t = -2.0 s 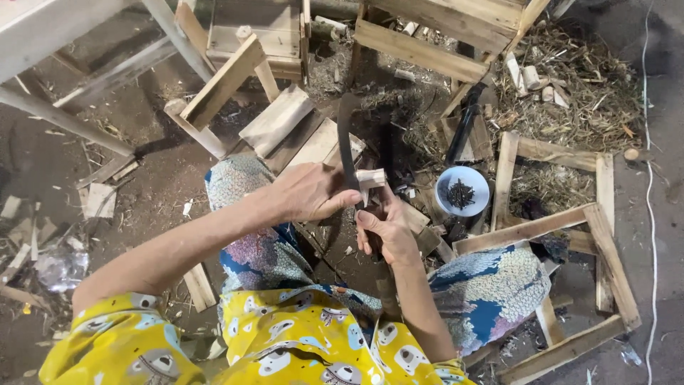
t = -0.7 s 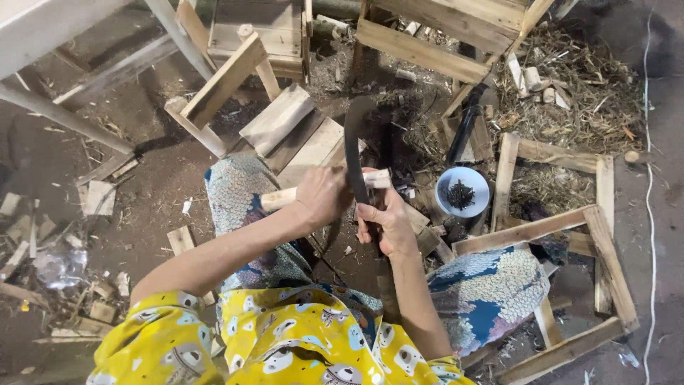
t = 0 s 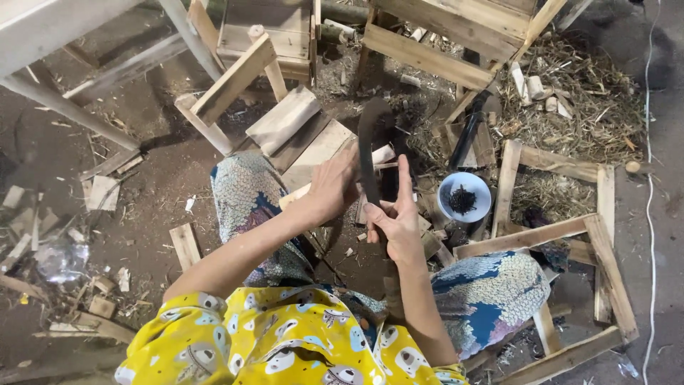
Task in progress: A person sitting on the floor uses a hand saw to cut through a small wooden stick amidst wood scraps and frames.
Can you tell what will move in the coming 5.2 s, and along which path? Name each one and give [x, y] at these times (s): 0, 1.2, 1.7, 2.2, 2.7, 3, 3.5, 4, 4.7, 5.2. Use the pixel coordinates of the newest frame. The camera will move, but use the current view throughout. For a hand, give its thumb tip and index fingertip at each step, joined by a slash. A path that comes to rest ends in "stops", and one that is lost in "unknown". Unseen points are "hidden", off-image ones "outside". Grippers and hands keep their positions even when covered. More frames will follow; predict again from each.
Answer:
short pale wooden stick: [337, 178] [342, 190] [345, 199] [345, 206] [330, 184] [342, 202] [337, 202] [355, 219] [352, 203] [328, 216]
curved billhook knife: [375, 203] [392, 211] [394, 212] [393, 213] [388, 213] [392, 215] [381, 219] [388, 218] [387, 217] [368, 220]
left hand: [355, 182]/[360, 146] [372, 188]/[370, 169] [365, 190]/[366, 178] [375, 196]/[375, 185] [356, 179]/[364, 168] [372, 211]/[380, 179] [381, 207]/[370, 195] [391, 198]/[384, 194] [385, 203]/[388, 185] [370, 212]/[357, 207]
right hand: [365, 203]/[403, 157] [396, 215]/[395, 171] [396, 210]/[398, 174] [398, 213]/[399, 174] [391, 209]/[387, 182] [397, 218]/[395, 183] [377, 225]/[385, 184] [379, 217]/[396, 181] [381, 218]/[390, 179] [363, 225]/[372, 189]

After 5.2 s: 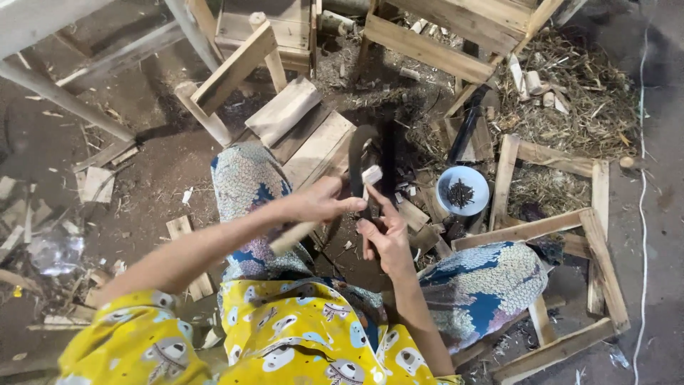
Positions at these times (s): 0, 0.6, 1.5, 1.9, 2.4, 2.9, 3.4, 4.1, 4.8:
short pale wooden stick: [326, 211] [362, 207] [356, 161] [355, 140] [365, 140] [367, 125] [366, 147] [359, 141] [359, 140]
curved billhook knife: [366, 214] [431, 210] [382, 186] [382, 174] [394, 168] [385, 175] [397, 169] [387, 171] [382, 175]
left hand: [368, 207]/[355, 202] [371, 171]/[391, 170] [363, 154]/[370, 147] [365, 138]/[370, 124] [368, 148]/[368, 128] [367, 147]/[368, 128] [378, 162]/[385, 149] [365, 153]/[360, 141] [362, 154]/[357, 137]
right hand: [361, 219]/[369, 184] [452, 193]/[434, 207] [367, 180]/[361, 171] [370, 159]/[366, 151] [378, 162]/[377, 136] [378, 152]/[393, 120] [386, 157]/[393, 166] [372, 167]/[370, 163] [372, 162]/[368, 141]

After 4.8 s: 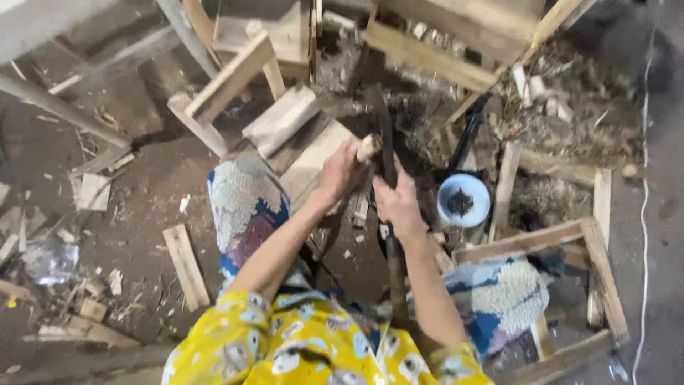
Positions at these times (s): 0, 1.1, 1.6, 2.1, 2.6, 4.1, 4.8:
short pale wooden stick: [366, 151] [351, 157] [355, 150] [358, 154] [355, 150] [355, 159] [362, 162]
curved billhook knife: [390, 192] [374, 199] [386, 190] [384, 191] [379, 191] [377, 201] [390, 192]
left hand: [368, 166]/[363, 149] [358, 162]/[356, 155] [362, 164]/[357, 160] [362, 165]/[359, 149] [358, 164]/[357, 149] [356, 154]/[357, 145] [358, 167]/[358, 152]
right hand: [380, 179]/[376, 157] [363, 183]/[370, 151] [369, 181]/[369, 172] [369, 186]/[363, 171] [366, 181]/[366, 152] [371, 183]/[378, 144] [378, 189]/[376, 159]

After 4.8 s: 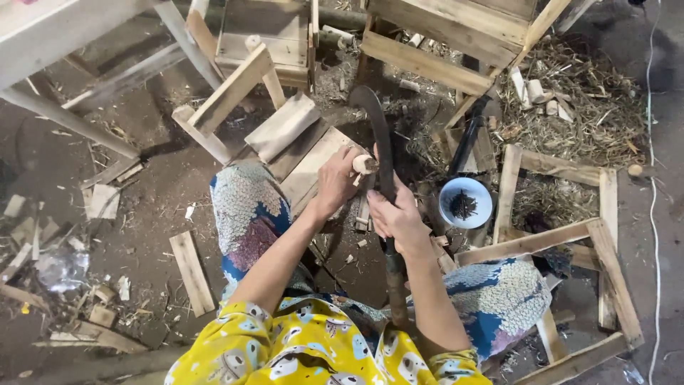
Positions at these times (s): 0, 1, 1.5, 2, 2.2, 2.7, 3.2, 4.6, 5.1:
short pale wooden stick: [362, 166] [356, 162] [360, 157] [353, 164] [351, 153] [355, 165] [352, 164] [351, 158] [352, 157]
curved billhook knife: [388, 195] [378, 196] [385, 194] [376, 198] [374, 190] [377, 202] [417, 198] [377, 197] [374, 197]
left hand: [358, 170]/[358, 155] [350, 177]/[354, 158] [355, 173]/[352, 152] [352, 176]/[352, 156] [347, 174]/[348, 153] [357, 177]/[357, 151] [369, 201]/[378, 182] [353, 173]/[352, 153] [353, 169]/[357, 153]
right hand: [376, 191]/[374, 162] [366, 190]/[367, 154] [372, 191]/[374, 158] [362, 185]/[364, 151] [361, 186]/[368, 148] [362, 188]/[359, 174] [397, 187]/[395, 185] [363, 189]/[361, 169] [364, 193]/[365, 160]

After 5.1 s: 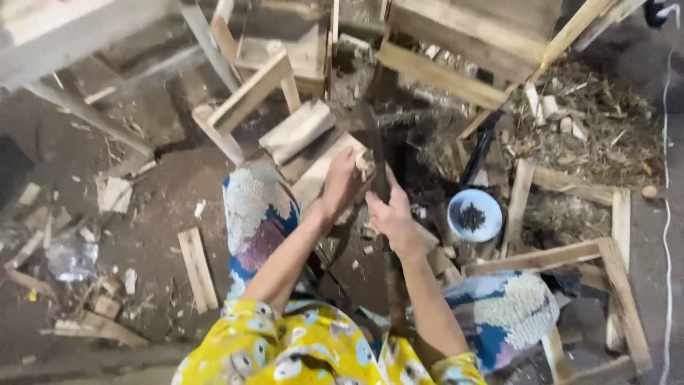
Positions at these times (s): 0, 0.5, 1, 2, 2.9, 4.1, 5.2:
short pale wooden stick: [362, 165] [363, 163] [364, 160] [384, 170] [364, 195] [392, 238] [349, 163]
curved billhook knife: [383, 203] [385, 200] [388, 199] [417, 217] hidden hidden [484, 273]
hand saw with black and white handle: [416, 207] [416, 207] [416, 207] [416, 207] [416, 207] [416, 207] [405, 192]
left hand: [362, 177]/[367, 161] [365, 178]/[363, 157] [364, 178]/[359, 159] [392, 199]/[384, 202] [370, 192]/[371, 176] [390, 220]/[415, 209] [376, 157]/[370, 155]
right hand: [373, 198]/[375, 167] [380, 192]/[384, 158] [379, 194]/[387, 158] [403, 194]/[409, 197] [582, 299]/[582, 298] [532, 220]/[549, 184] [396, 256]/[410, 251]

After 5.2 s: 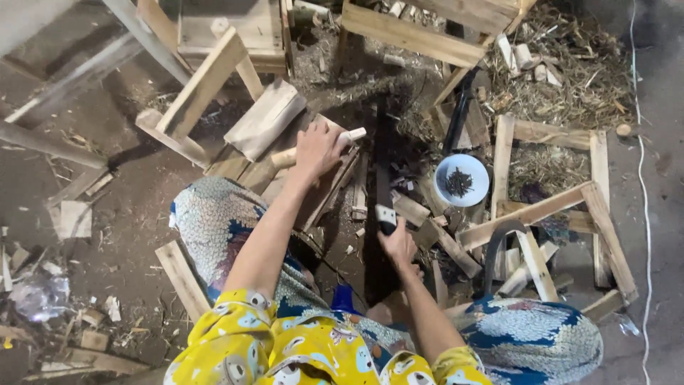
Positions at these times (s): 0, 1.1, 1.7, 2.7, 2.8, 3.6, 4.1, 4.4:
short pale wooden stick: [318, 147] [308, 148] [306, 149] [306, 150] [307, 144] [303, 146] stops
hand saw with black and white handle: [383, 171] [343, 146] [341, 156] [341, 153] [332, 111] [341, 155] [348, 149] [348, 149]
left hand: [346, 137]/[341, 134] [331, 132]/[322, 136] stops
right hand: [382, 234]/[395, 226] [354, 217]/[363, 210] [352, 240]/[358, 231] [353, 236]/[357, 239] [351, 210]/[356, 209] [354, 254]/[365, 249] [361, 247]/[375, 236] [364, 248]/[378, 236]

